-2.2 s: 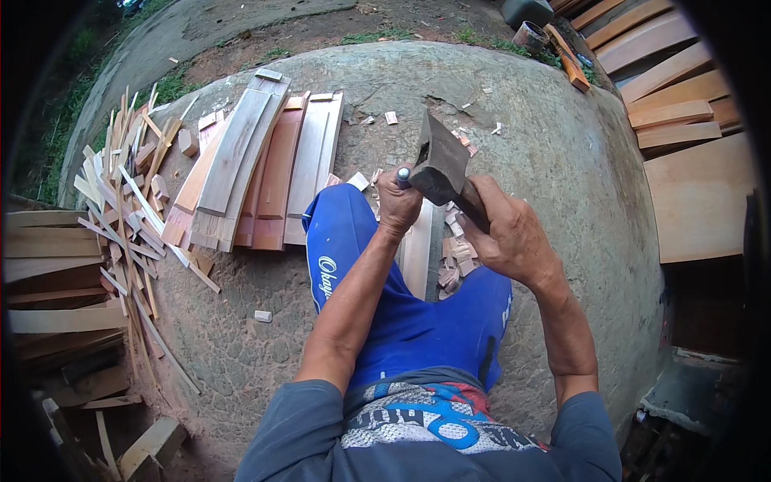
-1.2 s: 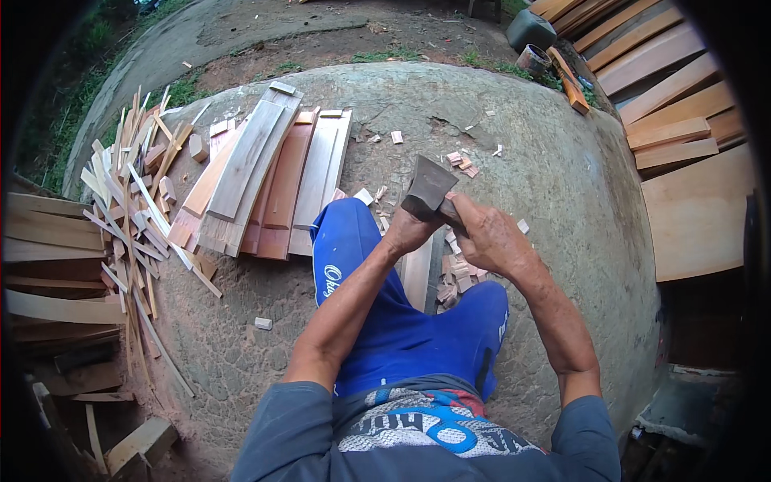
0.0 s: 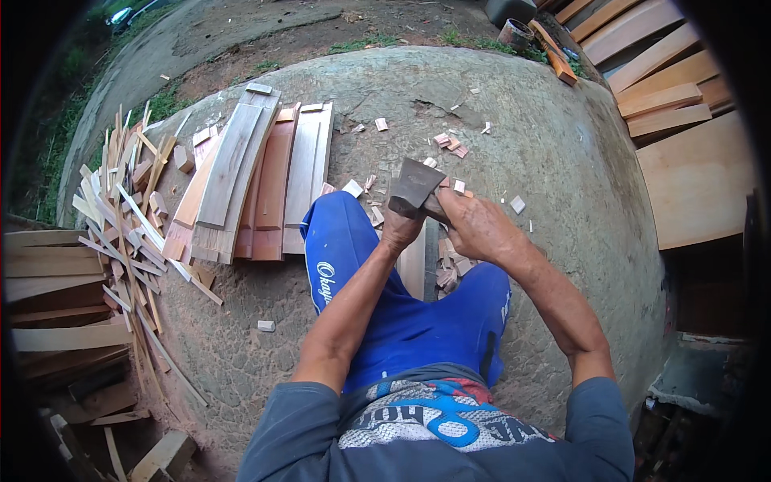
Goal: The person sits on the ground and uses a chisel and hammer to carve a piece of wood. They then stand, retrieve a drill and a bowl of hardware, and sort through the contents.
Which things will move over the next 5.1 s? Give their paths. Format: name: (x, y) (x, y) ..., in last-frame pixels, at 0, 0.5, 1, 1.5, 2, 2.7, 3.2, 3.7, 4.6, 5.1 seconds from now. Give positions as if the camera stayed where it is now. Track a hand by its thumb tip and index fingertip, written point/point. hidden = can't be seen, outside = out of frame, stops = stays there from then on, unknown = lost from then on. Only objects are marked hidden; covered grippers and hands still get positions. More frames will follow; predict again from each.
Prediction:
hatchet with wooden handle: (425, 198) (460, 181) (420, 179) (441, 201) (458, 189) (453, 197) (451, 191) (449, 196) (456, 215) (443, 220)
chisel with blue handle: hidden (385, 184) (393, 188) (399, 191) (401, 186) (393, 188) (407, 190) (370, 169) (359, 215) (360, 228)
pale wooden block: (413, 265) (413, 265) (413, 265) (413, 265) (413, 265) (413, 265) (413, 265) (413, 265) (413, 265) (415, 230)
left hand: (432, 197)/(432, 184) (410, 175)/(401, 196) (423, 180)/(423, 181) (412, 184)/(407, 193) (422, 179)/(411, 199) (411, 184)/(403, 202) (427, 190)/(423, 198) (393, 156)/(386, 172) (391, 232)/(381, 221) (418, 264)/(391, 238)
right hand: (457, 221)/(449, 194) (466, 218)/(472, 188) (457, 206)/(447, 181) (462, 233)/(459, 209) (460, 225)/(468, 198) (464, 238)/(472, 216) (461, 233)/(468, 210) (446, 233)/(455, 208) (440, 228)/(457, 219) (396, 236)/(412, 228)

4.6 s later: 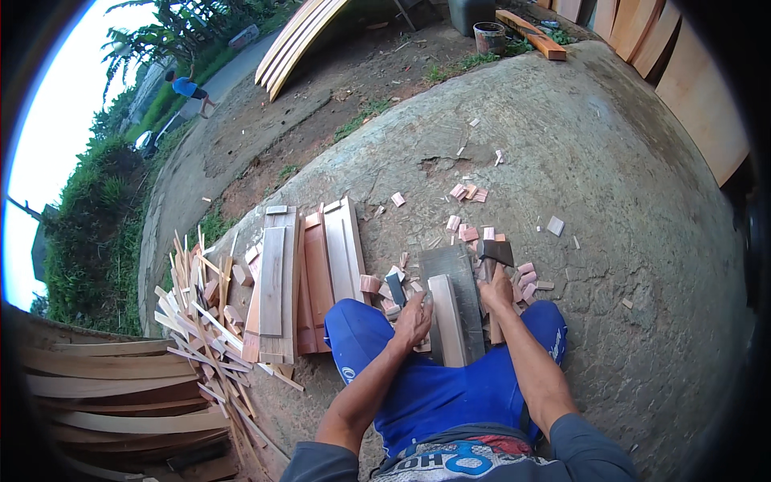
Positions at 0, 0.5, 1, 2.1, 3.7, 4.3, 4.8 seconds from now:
hatchet with wooden handle: (494, 263) (482, 274) (482, 274) hidden hidden hidden hidden
pale wooden block: (447, 319) (445, 301) (461, 343) (514, 402) hidden hidden hidden
left hand: (431, 303)/(422, 293) (463, 327)/(433, 308) (453, 342)/(425, 323) (549, 353)/(529, 347) unknown
right hand: (482, 281)/(498, 265) (435, 307)/(455, 290) (426, 311)/(446, 293) outside unknown

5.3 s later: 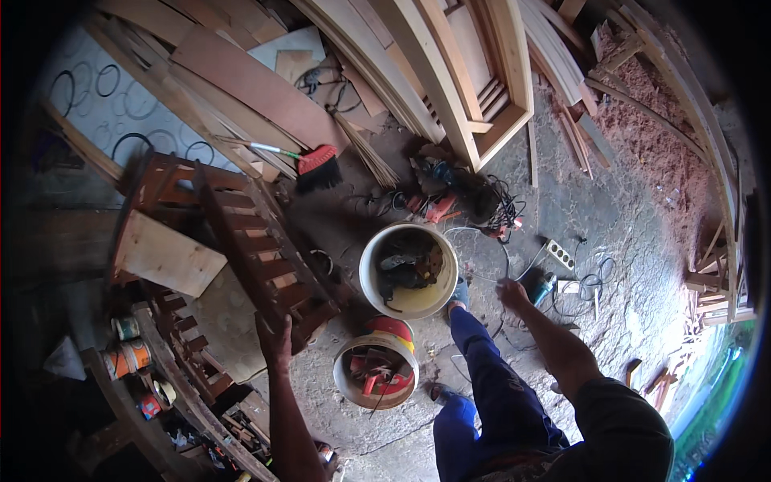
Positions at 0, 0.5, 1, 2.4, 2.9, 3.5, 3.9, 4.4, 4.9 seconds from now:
orange corded drill: (434, 206) (434, 206) (429, 208) (408, 277) outside outside outside outside outside
left hand: (287, 319)/(255, 313) (277, 317)/(243, 308) (271, 323)/(238, 315) (404, 359)/(353, 309) outside outside outside outside outside
right hand: (495, 288)/(497, 283) (435, 223)/(436, 207) (428, 220)/(422, 196) (410, 319)/(407, 247) outside outside outside outside outside

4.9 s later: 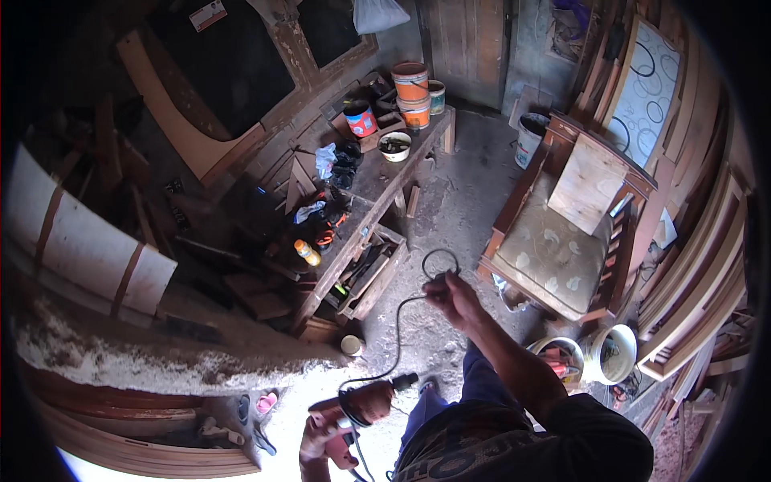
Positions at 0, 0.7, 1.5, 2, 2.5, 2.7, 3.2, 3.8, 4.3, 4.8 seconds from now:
orange corded drill: (355, 410) (347, 371) (412, 305) (443, 293) (444, 328) (450, 361) (485, 453) (554, 477) outside outside
enamel bowl of hardware: (395, 146) (395, 146) (395, 146) (394, 150) (410, 180) (400, 212) (362, 358) outside outside outside
left hand: (335, 428)/(347, 405) (354, 372)/(354, 372) (385, 290)/(387, 302) (413, 291)/(418, 304) (448, 331)/(454, 337) (457, 366)/(459, 364) (497, 453)/(490, 449) (564, 479)/(558, 470) outside outside
right hand: (449, 274)/(436, 282) (429, 193)/(428, 194) (409, 165)/(412, 176) (407, 169)/(406, 172) (433, 193)/(436, 198) (426, 220)/(429, 224) (385, 337)/(391, 337) outside outside outside

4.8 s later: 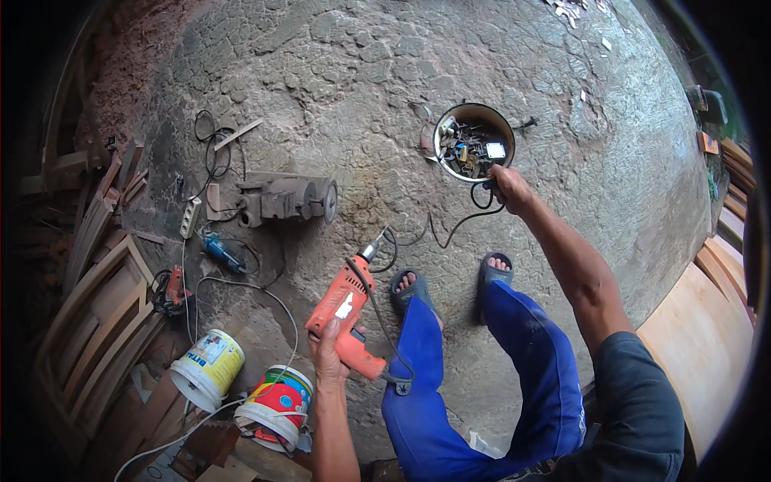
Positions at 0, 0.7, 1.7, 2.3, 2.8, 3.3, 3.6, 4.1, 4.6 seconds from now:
orange corded drill: (343, 304) (365, 245) (362, 248) (370, 244) (378, 248) (420, 255) (437, 254) (439, 259) (442, 264)
enamel bowl of hardware: (473, 142) (456, 158) stops
metal chuck key: hidden (472, 105) (472, 105) (474, 112) (496, 151) (492, 193) (448, 228) (436, 229) (433, 230)
left hand: (335, 321)/(335, 304) (356, 265)/(359, 244) (358, 264)/(359, 255) (364, 255)/(344, 253) (390, 238)/(375, 224) (432, 244)/(414, 234) (443, 238)/(430, 231) (429, 240)/(431, 230) (434, 244)/(429, 237)
right hand: (491, 170)/(491, 185) (468, 197)/(465, 173) (482, 263)/(471, 257) (481, 121)/(479, 114) (505, 156)/(500, 150) (500, 208)/(501, 188) (457, 231)/(458, 230) (444, 232)/(443, 233) (438, 231)/(438, 235)

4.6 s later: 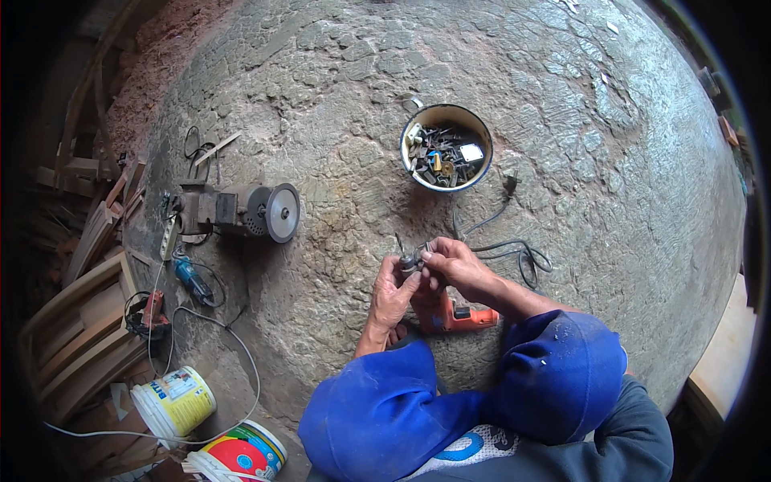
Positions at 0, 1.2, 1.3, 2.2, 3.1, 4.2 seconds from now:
orange corded drill: (432, 304) (438, 316) (437, 311) (432, 321) stops
left hand: (419, 274)/(412, 264) (424, 259)/(430, 260) (427, 258)/(433, 260) (417, 269)/(422, 269) (410, 270)/(414, 274) (409, 270)/(414, 276)
right hand: (423, 253)/(426, 261) (420, 278)/(420, 280) (423, 277)/(426, 283) (419, 287)/(415, 278) (471, 142)/(471, 140) (422, 174)/(416, 166)

